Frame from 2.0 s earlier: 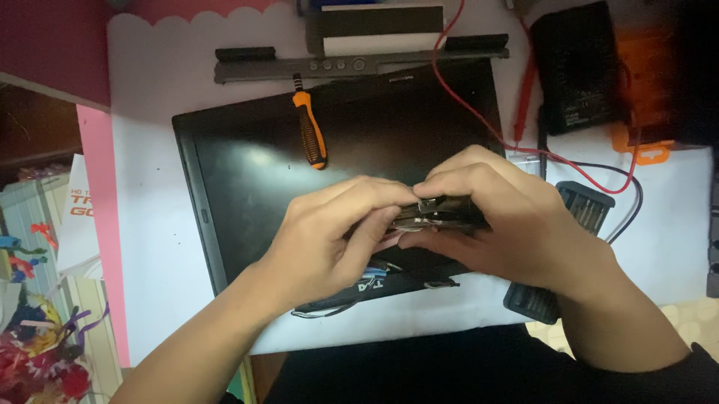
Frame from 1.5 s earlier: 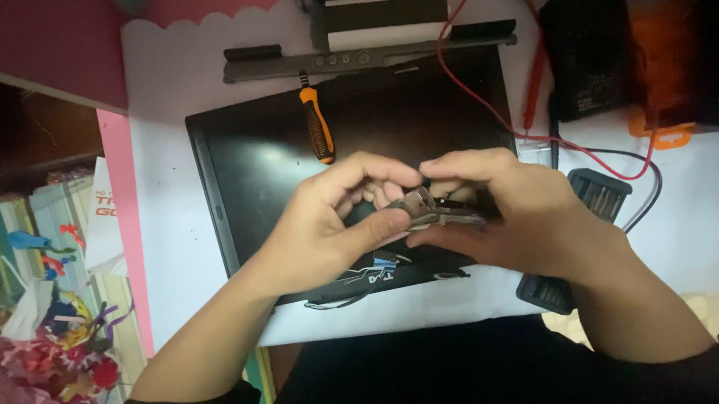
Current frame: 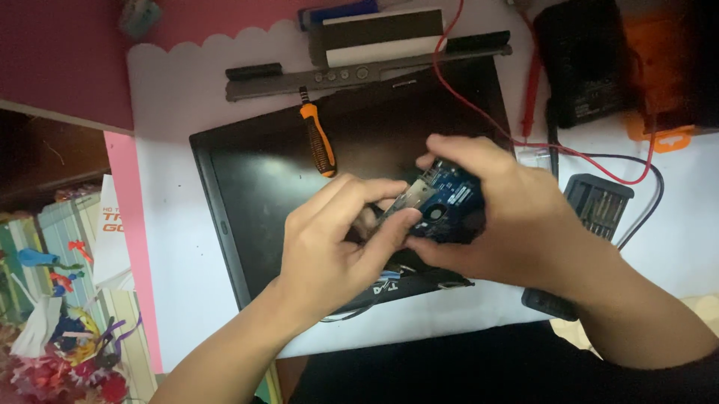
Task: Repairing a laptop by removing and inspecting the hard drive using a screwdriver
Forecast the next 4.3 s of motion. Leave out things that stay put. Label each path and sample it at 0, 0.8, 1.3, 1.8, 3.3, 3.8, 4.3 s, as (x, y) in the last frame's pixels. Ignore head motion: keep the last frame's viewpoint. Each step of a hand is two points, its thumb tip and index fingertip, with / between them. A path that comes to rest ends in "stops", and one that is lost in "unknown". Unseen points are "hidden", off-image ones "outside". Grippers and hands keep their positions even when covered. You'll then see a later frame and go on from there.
laptop hard drive with blue circuit board: (447, 205) (448, 220) (444, 229) (440, 224) (446, 243) (440, 235) (440, 222)
metal hard drive bracket: (402, 202) (406, 215) (406, 227) (406, 206) (408, 207) (395, 194) (399, 200)
left hand: (411, 212)/(403, 193) (415, 221)/(401, 202) (401, 219)/(401, 209) (418, 226)/(396, 190) (413, 219)/(406, 203) (379, 194)/(375, 187) (381, 196)/(384, 191)
right hand: (415, 246)/(426, 140) (407, 239)/(405, 205) (406, 243)/(401, 210) (417, 259)/(400, 191) (437, 218)/(405, 199) (426, 232)/(411, 207) (423, 226)/(401, 202)

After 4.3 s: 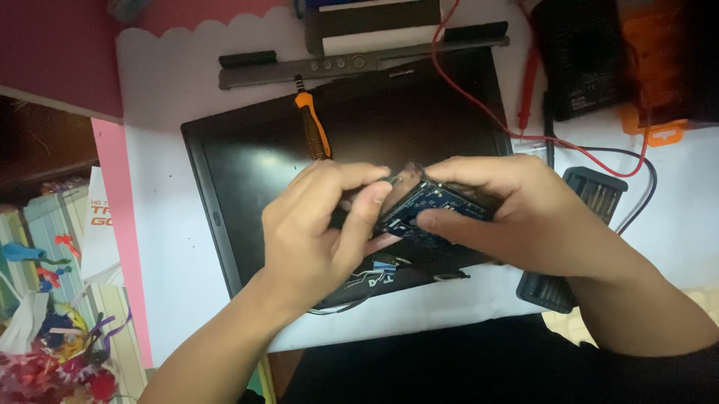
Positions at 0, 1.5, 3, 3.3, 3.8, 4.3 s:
laptop hard drive with blue circuit board: (438, 213) (451, 203) (455, 194) (436, 187) (462, 134) (425, 149)
metal hard drive bracket: (398, 191) (410, 183) (407, 181) (375, 164) (383, 175) (370, 168)
left hand: (379, 186)/(382, 182) (390, 190)/(383, 187) (390, 190)/(386, 194) (363, 170)/(356, 171) (374, 176)/(362, 180) (357, 168)/(358, 169)
right hand: (422, 218)/(399, 193) (419, 193)/(422, 170) (413, 194)/(422, 167) (452, 169)/(464, 146) (471, 127)/(448, 112) (454, 120)/(409, 127)

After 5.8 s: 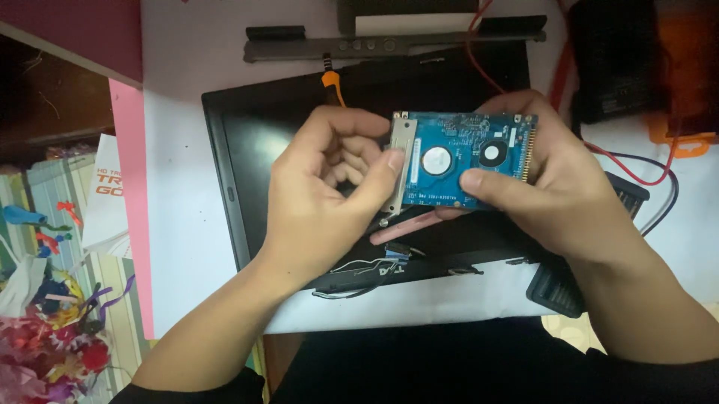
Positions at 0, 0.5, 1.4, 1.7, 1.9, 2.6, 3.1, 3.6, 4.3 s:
laptop hard drive with blue circuit board: (466, 159) (465, 166) (454, 203) (470, 210) (479, 198) (531, 132) (632, 77) (640, 81) (643, 76)
metal hard drive bracket: (399, 164) (399, 157) (422, 165) (426, 202) (463, 173) (523, 92) (654, 21) stops
slim gray precision screwdriver: (388, 220) (388, 220) (388, 220) (388, 220) (388, 220) (388, 220) (359, 92) (470, 153) (569, 120)
left hand: (397, 159)/(382, 134) (396, 154)/(385, 137) (426, 180)/(413, 166) (448, 211)/(446, 201) (428, 201)/(414, 141) (408, 200)/(376, 184) (338, 130)/(322, 105) (434, 174)/(430, 157) (497, 143)/(510, 125)
right hand: (464, 179)/(479, 123) (462, 188)/(480, 134) (468, 212)/(436, 174) (448, 195)/(457, 209) (500, 151)/(500, 171) (569, 93)/(570, 97) outside/(718, 19) outside outside/(705, 42)

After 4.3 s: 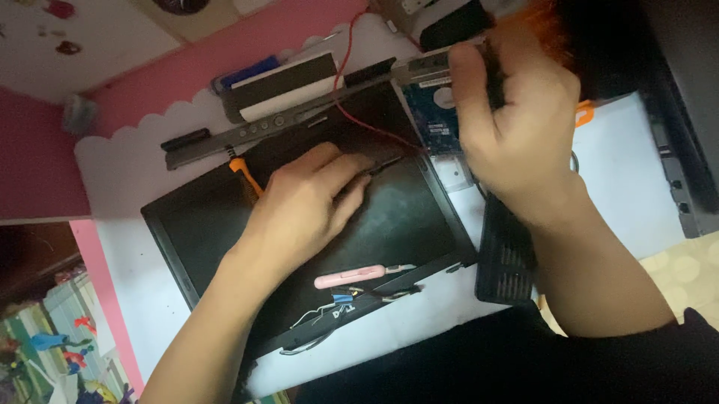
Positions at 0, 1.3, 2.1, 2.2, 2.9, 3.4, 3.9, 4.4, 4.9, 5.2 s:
laptop hard drive with blue circuit board: (438, 107) (435, 122) (431, 127) (426, 132) (367, 183) (369, 176) (368, 177) (363, 183) (362, 182) (358, 190)
metal hard drive bracket: (427, 67) (417, 80) (415, 87) (411, 90) (335, 148) (343, 141) (343, 142) (339, 152) (340, 153) (333, 160)
slim gray precision screwdriver: (368, 173) (315, 197) (317, 183) (308, 191) (223, 221) (233, 274) (248, 272) (242, 267) (249, 268) (238, 268)
left hand: (363, 185)/(371, 167) (330, 192)/(334, 174) (328, 183)/(332, 165) (315, 191)/(320, 175) (252, 215)/(252, 199) (269, 269)/(275, 263) (274, 270)/(282, 267) (273, 263)/(280, 260) (279, 263)/(286, 263) (273, 262)/(276, 260)
right hand: (467, 49)/(472, 68) (461, 47)/(464, 74) (459, 45)/(463, 49) (454, 48)/(465, 39) (358, 163)/(350, 152) (365, 158)/(353, 149) (362, 160)/(354, 151) (352, 172)/(345, 160) (351, 173)/(345, 163) (344, 184)/(337, 170)

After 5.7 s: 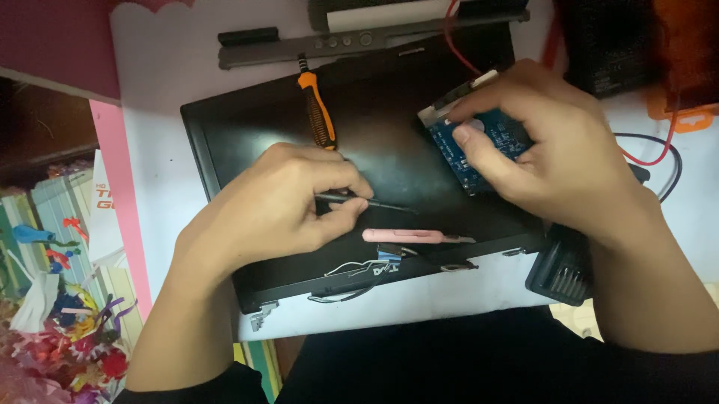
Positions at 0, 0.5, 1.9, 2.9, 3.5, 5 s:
laptop hard drive with blue circuit board: (476, 139) (475, 141) (485, 136) (480, 137) (480, 138) (457, 134)
metal hard drive bracket: (457, 98) (455, 99) (464, 92) (457, 98) (457, 98) (436, 112)
slim gray precision screwdriver: (357, 201) (354, 201) (347, 178) (357, 168) (362, 172) (370, 171)
left hand: (361, 206)/(364, 204) (356, 205)/(363, 204) (349, 181)/(346, 178) (356, 170)/(359, 167) (361, 175)/(362, 171) (366, 173)/(370, 166)
right hand: (462, 130)/(455, 111) (463, 134)/(452, 112) (470, 136)/(460, 108) (456, 157)/(448, 122) (455, 157)/(448, 125) (450, 169)/(444, 161)

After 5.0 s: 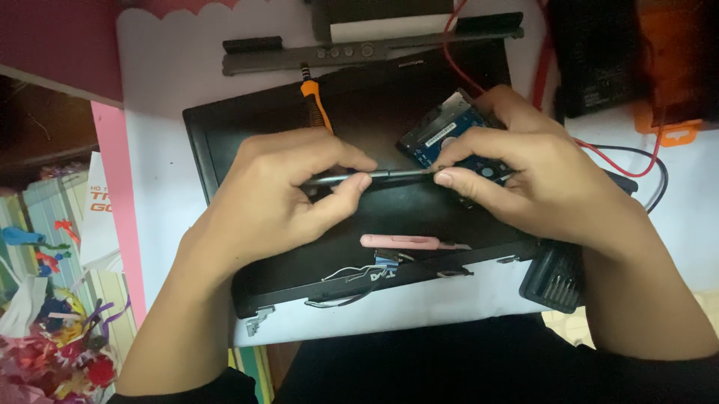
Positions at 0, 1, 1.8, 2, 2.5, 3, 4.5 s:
laptop hard drive with blue circuit board: (453, 143) (483, 139) (478, 141) (476, 137) (474, 133) (483, 129) (486, 131)
metal hard drive bracket: (433, 121) (463, 91) (454, 98) (455, 95) (456, 92) (464, 88) (463, 89)
slim gray precision screwdriver: (368, 176) (354, 147) (370, 146) (373, 151) (371, 149) (374, 151) (377, 151)
left hand: (365, 178)/(368, 171) (338, 144)/(344, 149) (363, 151)/(356, 146) (368, 158)/(370, 147) (369, 156)/(368, 144) (372, 156)/(378, 145) (390, 165)/(375, 127)
right hand: (445, 177)/(439, 168) (472, 136)/(474, 121) (470, 139)/(474, 126) (472, 133)/(500, 108) (467, 140)/(521, 89) (471, 139)/(520, 93) (476, 131)/(513, 59)

